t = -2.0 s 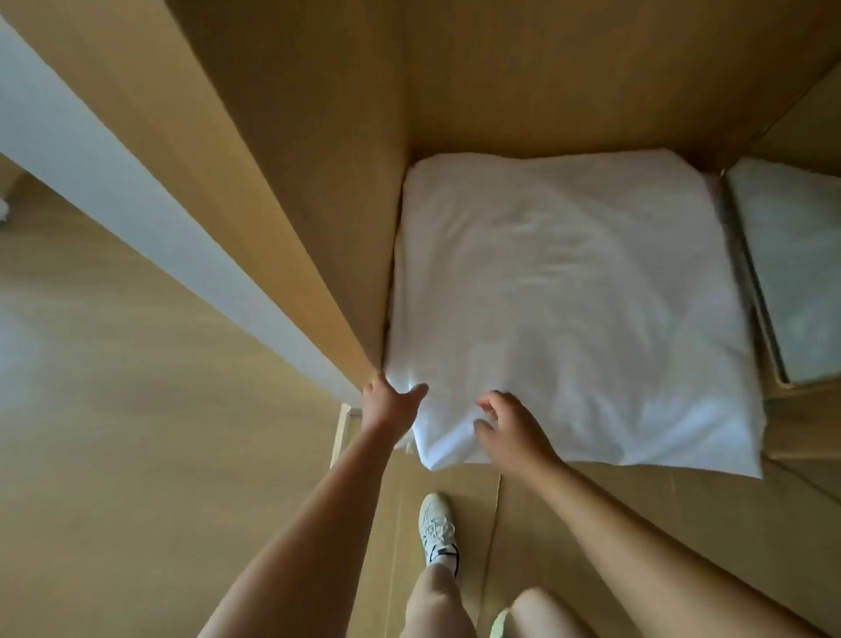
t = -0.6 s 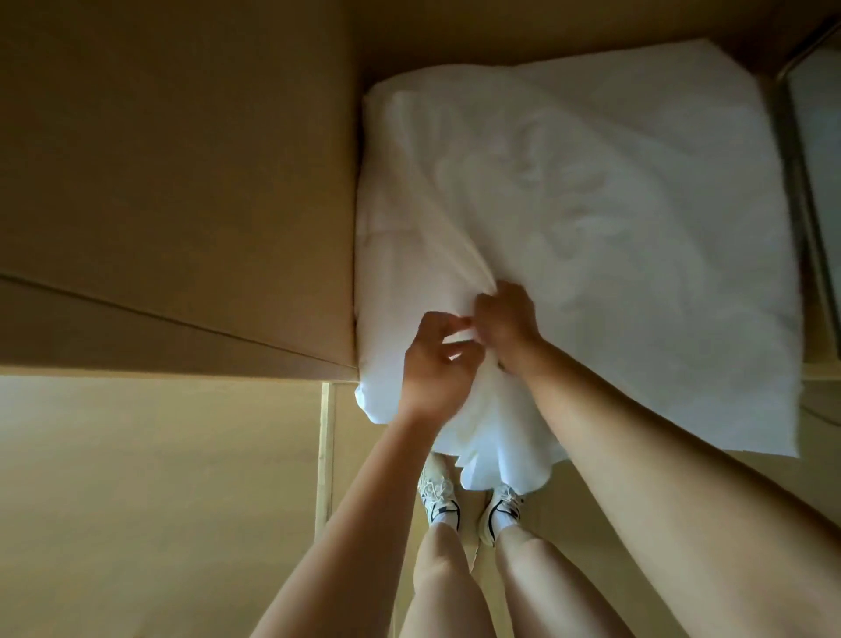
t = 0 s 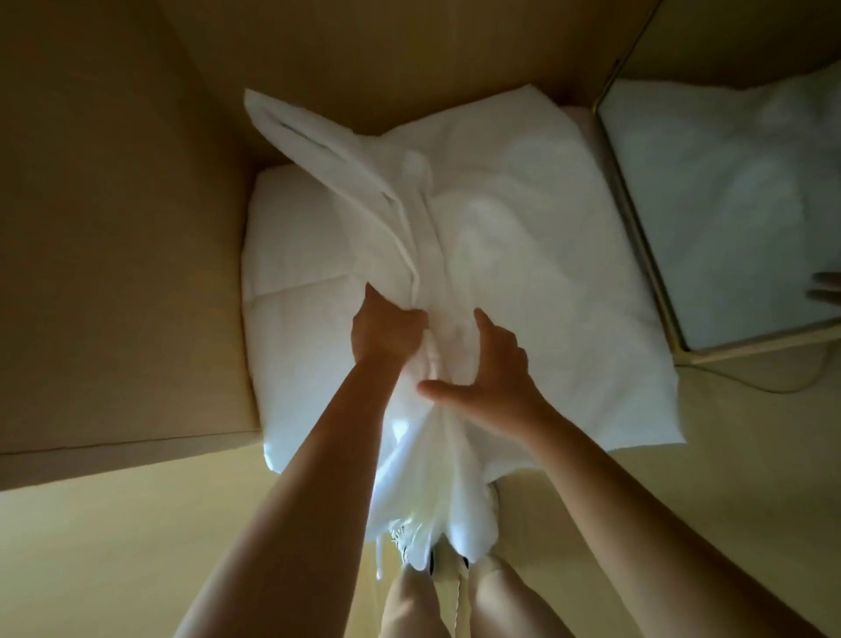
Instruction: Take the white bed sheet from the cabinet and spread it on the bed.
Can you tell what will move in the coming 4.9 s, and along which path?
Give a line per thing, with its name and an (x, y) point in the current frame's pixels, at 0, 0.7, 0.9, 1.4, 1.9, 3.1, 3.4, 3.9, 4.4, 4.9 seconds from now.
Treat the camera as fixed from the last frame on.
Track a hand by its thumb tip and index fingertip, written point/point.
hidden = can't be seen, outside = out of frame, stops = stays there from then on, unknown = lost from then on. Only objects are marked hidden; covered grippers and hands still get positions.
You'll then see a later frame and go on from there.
white bed sheet: (493, 283) (277, 593) outside outside outside outside outside outside outside outside
left hand: (421, 317)/(391, 284) outside outside outside outside unknown
right hand: (419, 378)/(477, 305) outside outside outside outside outside outside unknown

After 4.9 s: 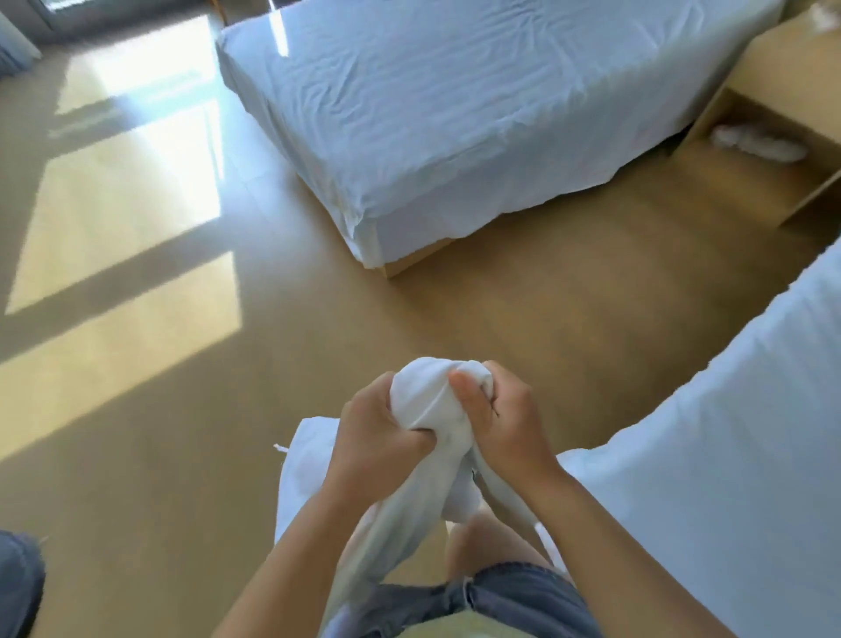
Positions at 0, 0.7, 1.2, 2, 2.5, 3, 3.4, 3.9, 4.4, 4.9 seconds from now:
white bed sheet: (434, 428) (512, 26) outside outside (587, 10) (580, 10) (590, 1) (589, 6) outside outside
left hand: (424, 437)/(432, 400) (505, 27)/(510, 20) outside outside (611, 3)/(594, 8) outside/(575, 8) outside outside outside outside
right hand: (461, 371)/(476, 404) outside/(545, 18) outside outside outside outside outside outside outside outside

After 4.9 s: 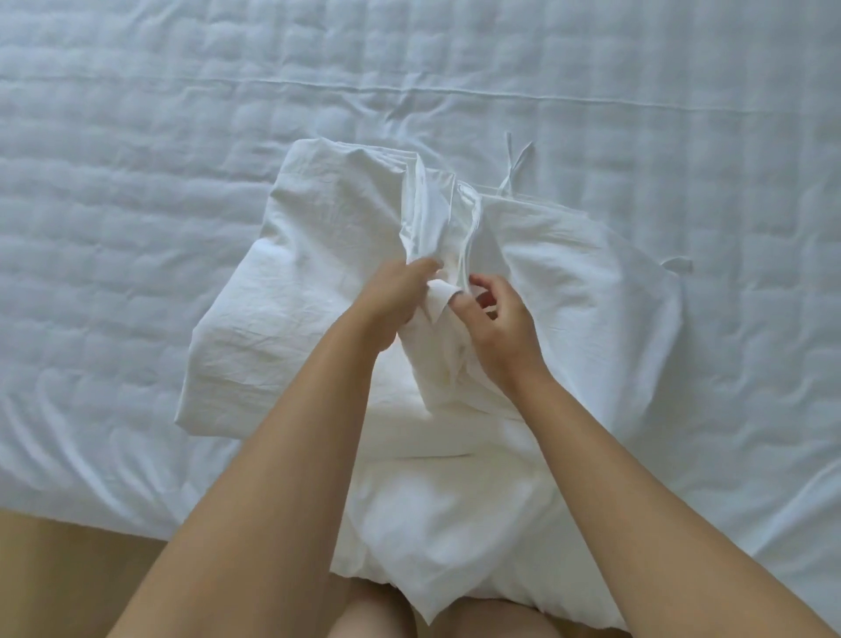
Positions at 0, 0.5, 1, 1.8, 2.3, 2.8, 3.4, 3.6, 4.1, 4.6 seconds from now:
white bed sheet: (434, 362) (437, 381) (447, 361) (444, 340) (324, 400) outside (132, 394) (118, 395) (11, 410) (8, 404)
left hand: (442, 262)/(450, 276) (483, 339)/(482, 323) (411, 322)/(427, 331) (342, 320)/(335, 312) (152, 300)/(170, 294) outside outside outside outside outside
right hand: (447, 289)/(456, 282) (461, 290)/(459, 303) (554, 303)/(557, 293) (351, 410)/(373, 336) (161, 404)/(170, 388) outside (20, 434)/(51, 408) outside/(27, 422) outside outside

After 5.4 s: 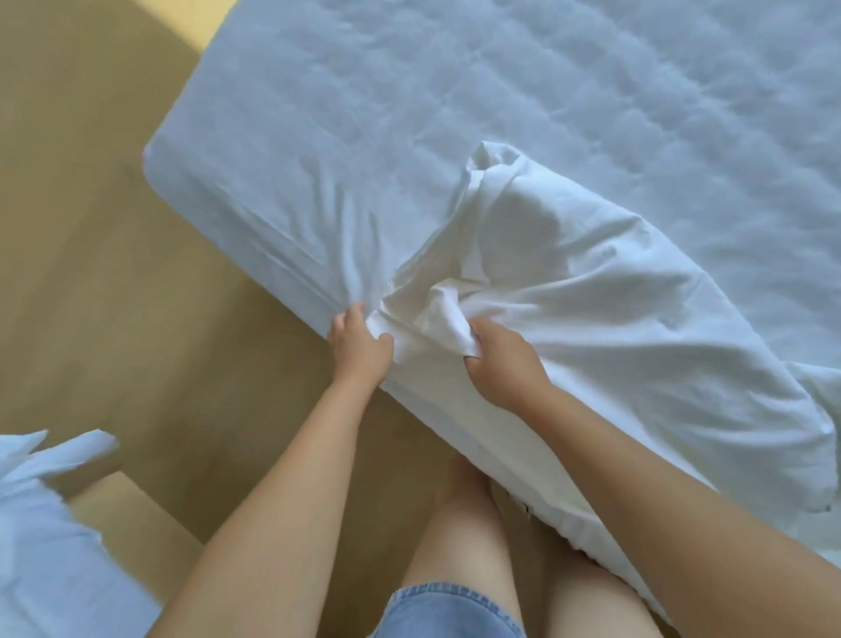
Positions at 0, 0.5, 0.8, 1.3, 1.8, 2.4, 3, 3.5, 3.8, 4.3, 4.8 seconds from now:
white bed sheet: (611, 355) (590, 348) (600, 362) (701, 406) (832, 430) outside outside outside outside outside outside
left hand: (385, 333)/(362, 304) (409, 336)/(410, 325) (470, 298)/(483, 322) (690, 294)/(689, 280) (822, 272)/outside outside outside outside/(805, 16) outside outside outside
right hand: (476, 349)/(466, 347) (492, 322)/(486, 354) (461, 370)/(456, 327) (669, 313)/(677, 315) outside outside outside outside outside outside outside

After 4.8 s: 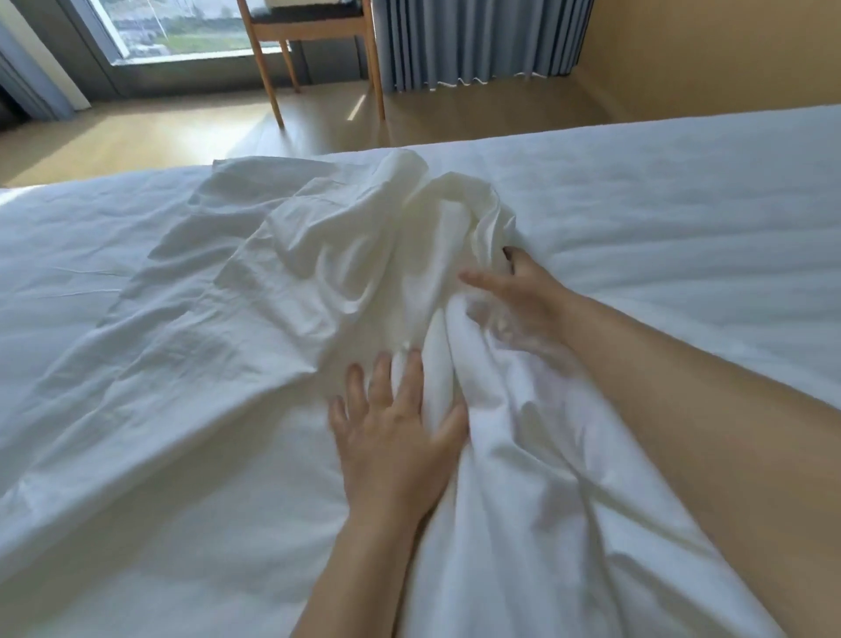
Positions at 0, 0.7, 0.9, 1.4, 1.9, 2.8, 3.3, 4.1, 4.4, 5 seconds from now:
white bed sheet: (381, 381) (565, 606) outside hidden hidden hidden hidden hidden hidden outside
left hand: (469, 407)/(418, 348) outside outside unknown
right hand: (455, 269)/(479, 264) outside outside unknown

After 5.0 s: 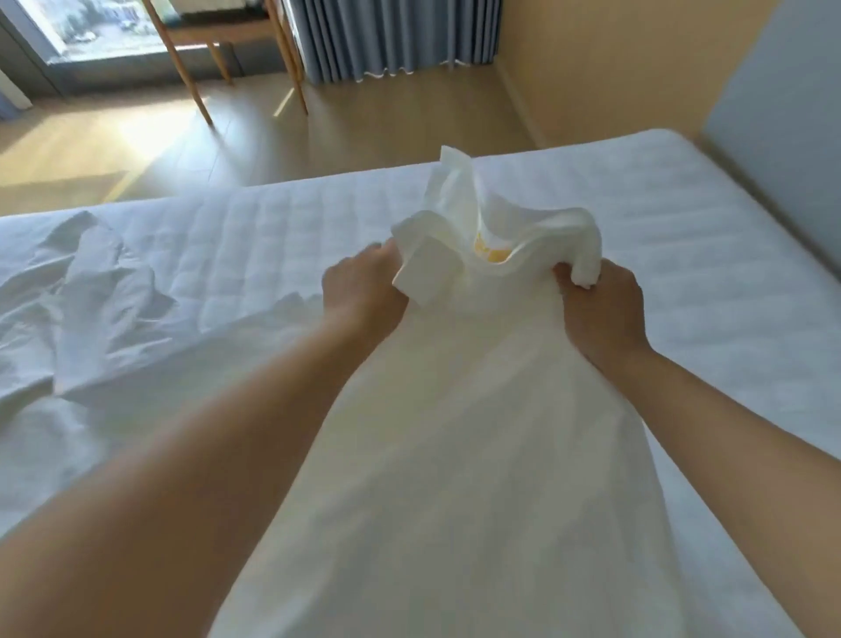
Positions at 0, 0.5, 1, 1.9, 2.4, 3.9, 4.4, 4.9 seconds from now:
white bed sheet: (407, 421) (496, 337) (506, 350) (515, 513) (549, 585) (53, 632) outside outside
left hand: (390, 268)/(391, 265) (528, 288)/(504, 258) (535, 286)/(522, 263) (645, 517)/(603, 464) outside outside outside outside
right hand: (564, 262)/(566, 293) (595, 246)/(604, 250) (612, 307)/(630, 319) (712, 587)/(724, 603) outside outside outside outside

